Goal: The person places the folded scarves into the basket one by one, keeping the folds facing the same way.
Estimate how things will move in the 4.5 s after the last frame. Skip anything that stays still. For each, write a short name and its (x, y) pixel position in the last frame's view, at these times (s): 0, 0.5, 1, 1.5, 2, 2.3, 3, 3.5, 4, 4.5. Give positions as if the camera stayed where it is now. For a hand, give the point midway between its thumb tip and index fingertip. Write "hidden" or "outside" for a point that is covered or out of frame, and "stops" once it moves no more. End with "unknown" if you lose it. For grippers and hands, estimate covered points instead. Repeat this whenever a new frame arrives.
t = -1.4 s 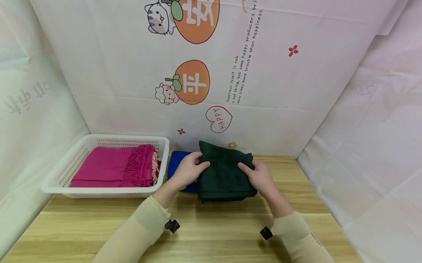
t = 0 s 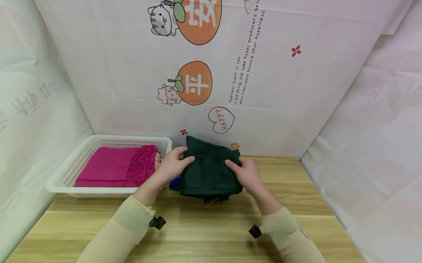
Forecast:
dark green folded scarf: (210, 168) (202, 166) (198, 165) (189, 164) (179, 165) (173, 165) (163, 164) (156, 163) (148, 163) (141, 163)
left hand: (195, 153) (187, 151) (182, 150) (174, 149) (166, 149) (160, 150) (149, 149) (141, 149) (134, 149) (128, 150)
right hand: (233, 164) (226, 162) (221, 161) (212, 160) (202, 160) (197, 162) (187, 160) (182, 155) (177, 155) (169, 155)

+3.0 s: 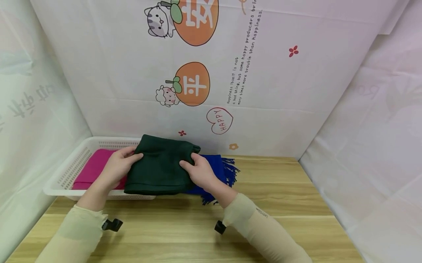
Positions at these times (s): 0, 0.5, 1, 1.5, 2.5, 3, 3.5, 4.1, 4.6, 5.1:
dark green folded scarf: (162, 165) (155, 165) (146, 165) (139, 165) (129, 165) (123, 165) (120, 164) (116, 164) stops
left hand: (147, 151) (139, 150) (132, 151) (126, 151) (115, 151) (110, 152) (105, 151) (97, 151) (93, 150) (94, 152)
right hand: (185, 161) (181, 157) (175, 156) (167, 156) (156, 158) (150, 159) (145, 158) (138, 158) stops

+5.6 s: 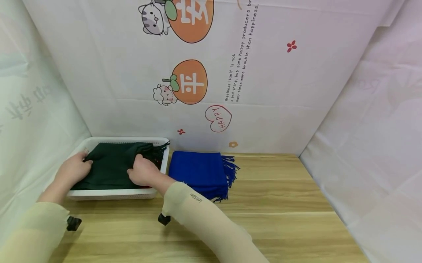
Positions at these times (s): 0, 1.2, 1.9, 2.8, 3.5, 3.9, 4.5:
left hand: (92, 155) (98, 167) (115, 166) (135, 158) (145, 157) (151, 155) (162, 153)
right hand: (137, 161) (145, 163) (157, 160) (179, 160) (196, 160) (205, 160) (216, 159)

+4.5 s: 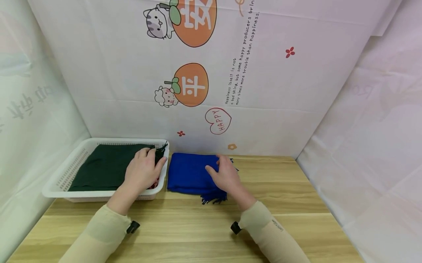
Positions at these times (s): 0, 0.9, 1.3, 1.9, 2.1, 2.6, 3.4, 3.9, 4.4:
left hand: (163, 154) (186, 159) (192, 161) (195, 161) (196, 162) (193, 166) (189, 167) (189, 169) (190, 171)
right hand: (216, 160) (225, 160) (228, 159) (229, 162) (229, 164) (229, 166) (225, 171) (223, 173) (226, 177)

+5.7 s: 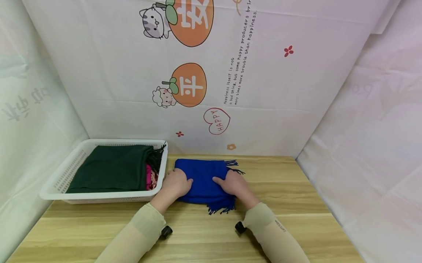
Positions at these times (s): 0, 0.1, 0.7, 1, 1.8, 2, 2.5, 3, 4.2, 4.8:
left hand: (188, 175) (188, 175) (189, 179) (188, 176) (186, 174) (185, 172) (186, 171) (188, 168) (190, 165) (187, 161)
right hand: (225, 179) (225, 179) (224, 183) (225, 178) (225, 176) (225, 176) (225, 174) (226, 170) (224, 166) (221, 165)

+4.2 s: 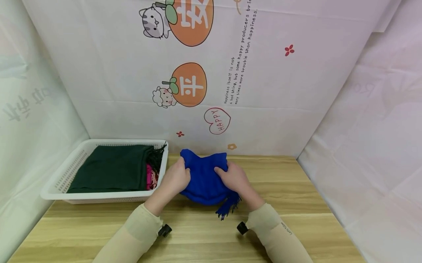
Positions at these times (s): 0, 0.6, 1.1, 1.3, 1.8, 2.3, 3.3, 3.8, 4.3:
blue folded scarf: (204, 179) (202, 177) (195, 173) (193, 172) (187, 169) (178, 166) (154, 162) (142, 161) (136, 160)
left hand: (190, 165) (188, 161) (181, 158) (178, 157) (171, 153) (161, 151) (135, 147) (124, 146) (117, 143)
right hand: (225, 166) (222, 165) (217, 161) (215, 161) (209, 157) (201, 156) (178, 150) (169, 148) (162, 147)

